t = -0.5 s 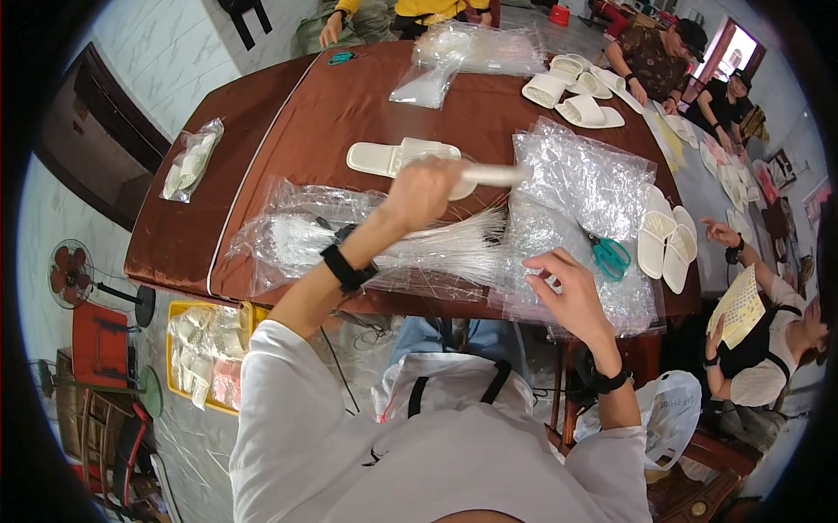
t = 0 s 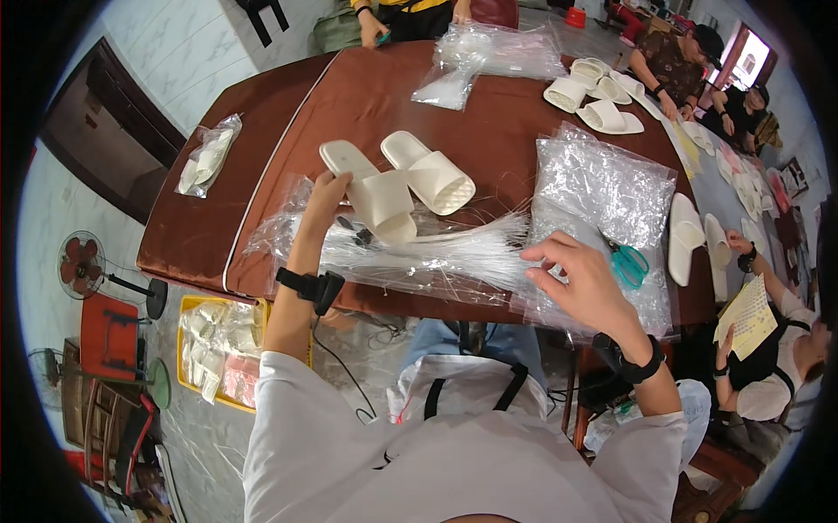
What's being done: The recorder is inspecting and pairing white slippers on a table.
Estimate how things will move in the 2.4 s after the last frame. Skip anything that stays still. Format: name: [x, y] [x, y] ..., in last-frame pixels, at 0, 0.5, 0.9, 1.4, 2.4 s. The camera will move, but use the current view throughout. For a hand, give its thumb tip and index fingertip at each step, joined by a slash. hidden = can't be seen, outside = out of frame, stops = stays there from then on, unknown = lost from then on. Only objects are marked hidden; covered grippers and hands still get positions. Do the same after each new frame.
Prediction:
white slipper: [371, 194] [370, 206] [381, 212] [435, 253] [443, 266]
white slipper: [428, 173] [428, 173] [433, 174] [489, 216] [492, 226]
left hand: [349, 174]/[353, 176] [343, 193]/[349, 195] [356, 200]/[363, 197] [415, 234]/[411, 224] [433, 218]/[431, 225]
right hand: [535, 272]/[534, 259] [473, 194]/[475, 201] [478, 190]/[479, 190] [543, 252]/[542, 254] [540, 263]/[549, 254]

